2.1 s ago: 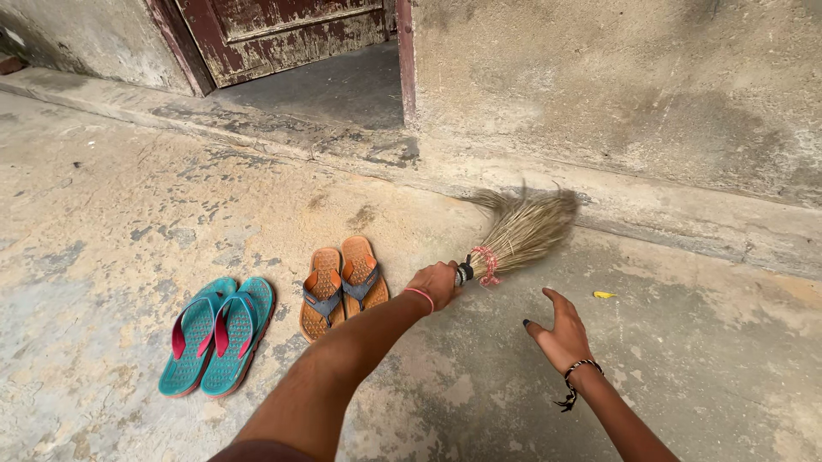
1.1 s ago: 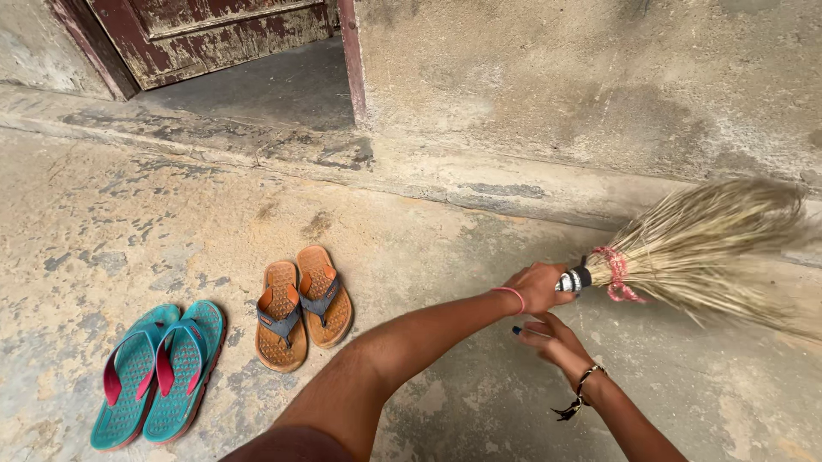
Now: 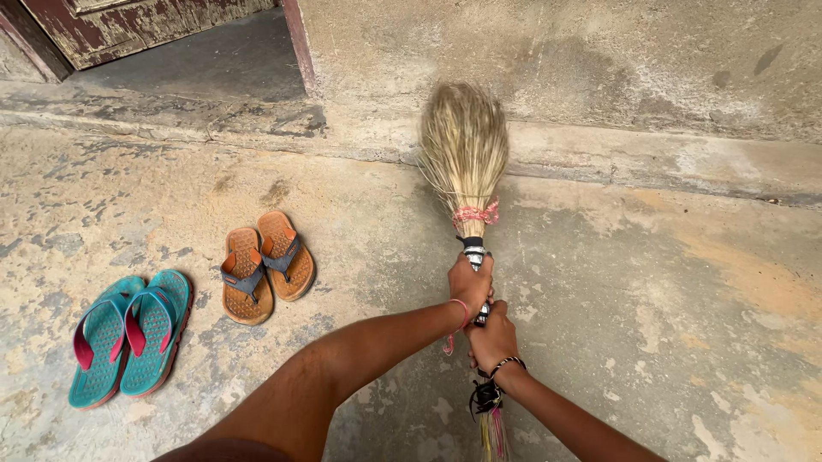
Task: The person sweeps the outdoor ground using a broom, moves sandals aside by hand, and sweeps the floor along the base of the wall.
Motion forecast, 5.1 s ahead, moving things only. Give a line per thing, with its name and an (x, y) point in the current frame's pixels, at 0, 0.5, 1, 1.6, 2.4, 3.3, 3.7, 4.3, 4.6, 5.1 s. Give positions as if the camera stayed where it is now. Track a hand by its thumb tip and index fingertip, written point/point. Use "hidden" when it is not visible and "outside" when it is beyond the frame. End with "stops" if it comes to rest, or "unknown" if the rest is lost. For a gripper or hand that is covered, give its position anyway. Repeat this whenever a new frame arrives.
straw hand broom with striped handle: (471, 216) (510, 266) (550, 240) (728, 294) (658, 240) (686, 240) (600, 240) (821, 315) (618, 317) outside
left hand: (492, 258)/(484, 267) (526, 296)/(515, 305) (581, 278)/(568, 287) (545, 270)/(541, 289) (508, 282)/(508, 291) (498, 297)/(504, 303) (513, 280)/(516, 293) (536, 286)/(541, 299) (547, 290)/(549, 299) (745, 318)/(730, 315)
right hand: (469, 321)/(488, 316) (503, 348)/(505, 355) (554, 338)/(567, 339) (630, 314)/(640, 330) (602, 262)/(600, 272) (608, 250)/(611, 264) (627, 329)/(631, 329) (730, 362)/(743, 391) (675, 433)/(688, 423) outside

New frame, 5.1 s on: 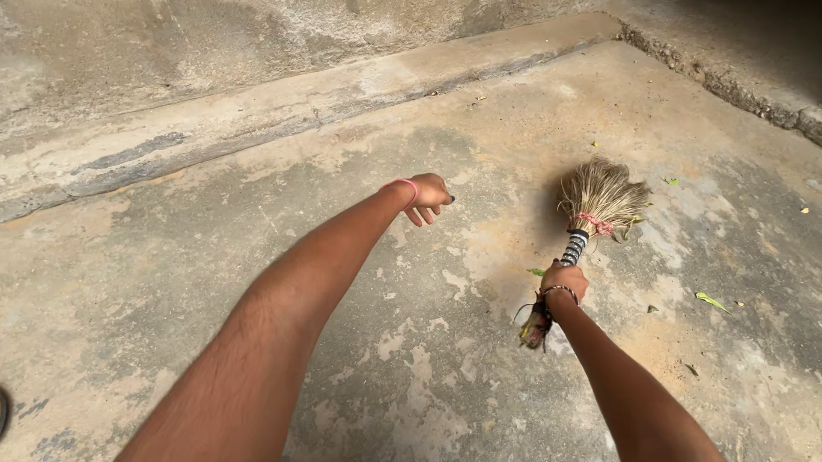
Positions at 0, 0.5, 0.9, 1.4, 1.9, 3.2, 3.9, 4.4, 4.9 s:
straw hand broom with striped handle: (587, 223) (469, 163) (542, 234) (727, 282) (571, 299) (671, 309) (799, 375) (575, 406) (589, 200)
left hand: (447, 199)/(441, 201) (465, 196)/(457, 181) (481, 249)/(474, 234) (524, 242)/(514, 240) (498, 222)/(498, 232) (515, 226)/(510, 232) (526, 216)/(494, 226) (543, 194)/(503, 175) (572, 203)/(546, 211)
right hand: (554, 263)/(559, 281) (465, 238)/(473, 245) (555, 301)/(556, 310) (649, 314)/(657, 335) (623, 387)/(630, 388) (683, 417)/(694, 436) outside outside (593, 294)/(603, 293)

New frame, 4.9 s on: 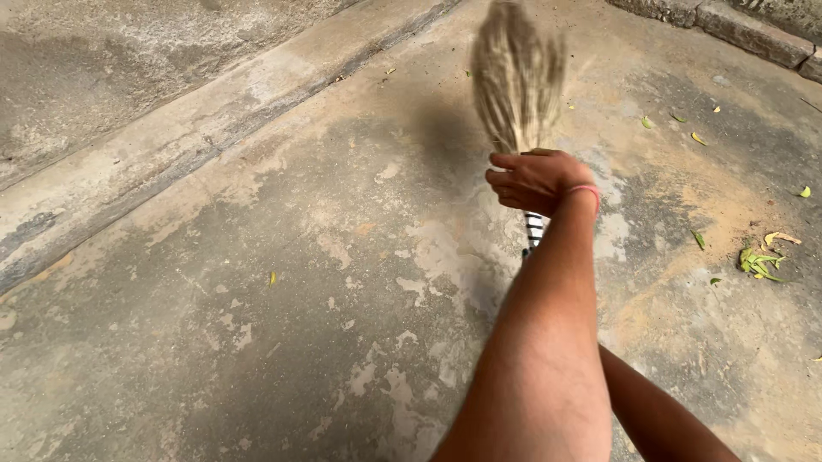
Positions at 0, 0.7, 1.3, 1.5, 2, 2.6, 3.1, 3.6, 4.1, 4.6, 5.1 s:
straw hand broom with striped handle: (527, 149) (515, 192) (558, 76) (388, 71) (269, 211) (491, 178) (250, 25) (191, 217) (372, 125) (261, 126) (504, 154)
left hand: (511, 162)/(487, 176) (537, 202)/(508, 197) (448, 208)/(439, 222) (387, 200)/(384, 214) (343, 221)/(317, 231) (469, 235)/(461, 188) (299, 97)/(280, 97) (248, 187)/(235, 189) (338, 162)/(329, 149) (290, 151)/(277, 153) (454, 183)/(452, 174)
right hand: (552, 244)/(561, 240) (527, 237)/(516, 233) (540, 154)/(553, 176) (433, 150)/(453, 158) (374, 237)/(372, 215) (395, 264)/(394, 273) (333, 156)/(351, 140) (481, 225)/(490, 205) (491, 256)/(493, 228) (520, 278)/(511, 252) (544, 284)/(523, 262)

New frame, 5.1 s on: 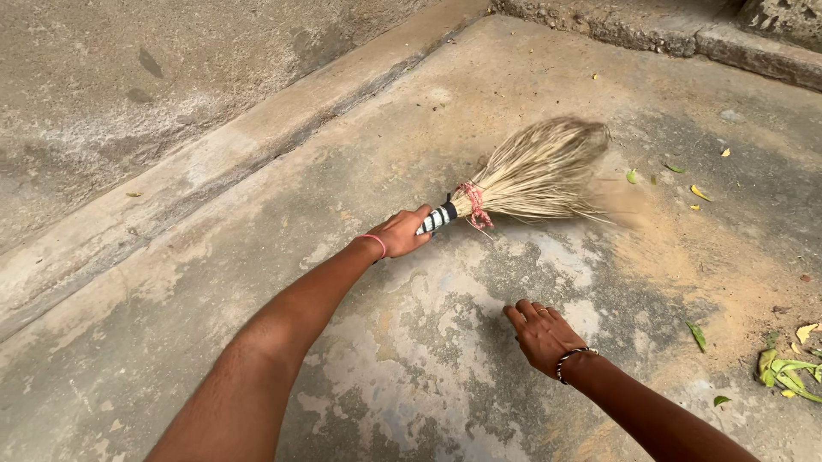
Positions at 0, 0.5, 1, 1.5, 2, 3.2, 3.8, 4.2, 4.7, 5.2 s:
straw hand broom with striped handle: (470, 201) outside (282, 193) (259, 161) outside outside (363, 181) (246, 156) (398, 218) (448, 151)
left hand: (422, 239)/(421, 228) (88, 272)/(65, 280) (244, 215)/(247, 209) (268, 222)/(252, 213) outside outside (331, 223)/(331, 210) (263, 208)/(249, 201) (393, 258)/(385, 259) (478, 207)/(467, 205)
right hand: (535, 335)/(511, 311) (505, 335)/(486, 316) (502, 340)/(470, 323) (506, 341)/(469, 316) (497, 367)/(481, 346) (494, 358)/(472, 338) (482, 313)/(447, 288) (495, 298)/(459, 268) (464, 290)/(460, 255) (488, 240)/(481, 241)

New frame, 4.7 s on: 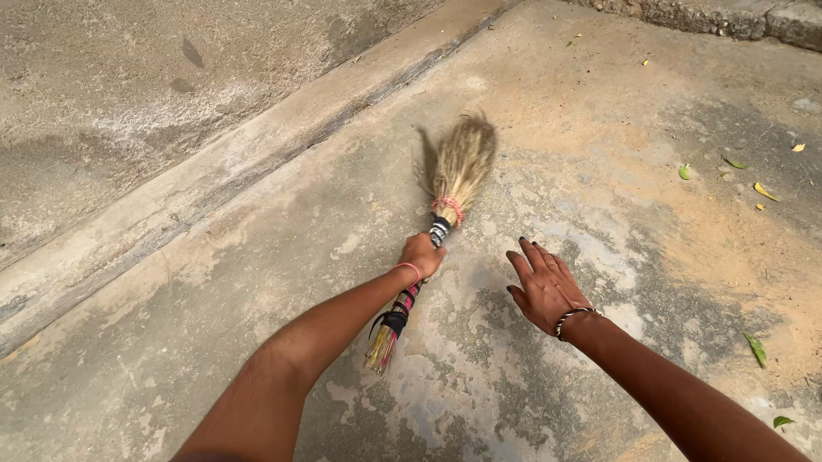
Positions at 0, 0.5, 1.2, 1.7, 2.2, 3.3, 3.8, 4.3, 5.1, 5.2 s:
straw hand broom with striped handle: (447, 210) (507, 144) (676, 232) (589, 214) outside hidden outside (673, 136) (604, 140) (551, 155)
left hand: (439, 250)/(431, 250) (534, 204)/(522, 201) (521, 259)/(521, 250) (514, 238)/(511, 223) (562, 245)/(563, 225) (596, 251)/(586, 243) (607, 238)/(577, 226) (539, 210)/(515, 201) (537, 190)/(529, 198) (558, 196)/(550, 202)
right hand: (513, 289)/(511, 253) (543, 240)/(534, 240) (647, 296)/(646, 318) (642, 305)/(653, 316) outside unknown

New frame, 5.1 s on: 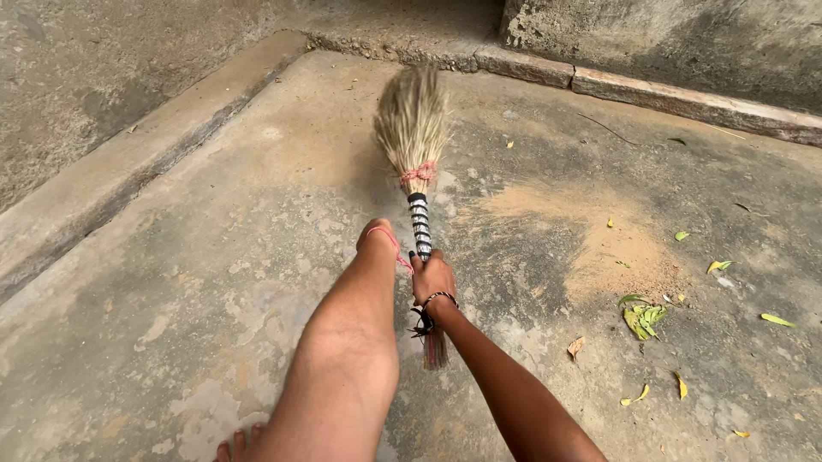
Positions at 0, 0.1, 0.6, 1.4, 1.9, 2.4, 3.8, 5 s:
straw hand broom with striped handle: (416, 177) (379, 194) (533, 219) (370, 214) (281, 177) (400, 208) (87, 255) (228, 199)
left hand: (374, 229)/(370, 237) (395, 231)/(391, 238) (517, 259)/(518, 254) (383, 248)/(369, 248) (333, 205)/(310, 212) (418, 256)/(395, 248) (208, 254)/(175, 269) (263, 245)/(246, 245)
right hand: (418, 255)/(433, 261) (413, 263)/(427, 265) (470, 273)/(486, 281) (345, 309)/(352, 314) (384, 259)/(392, 248) (381, 301)/(400, 303) (247, 280)/(261, 275) (255, 301)/(270, 300)

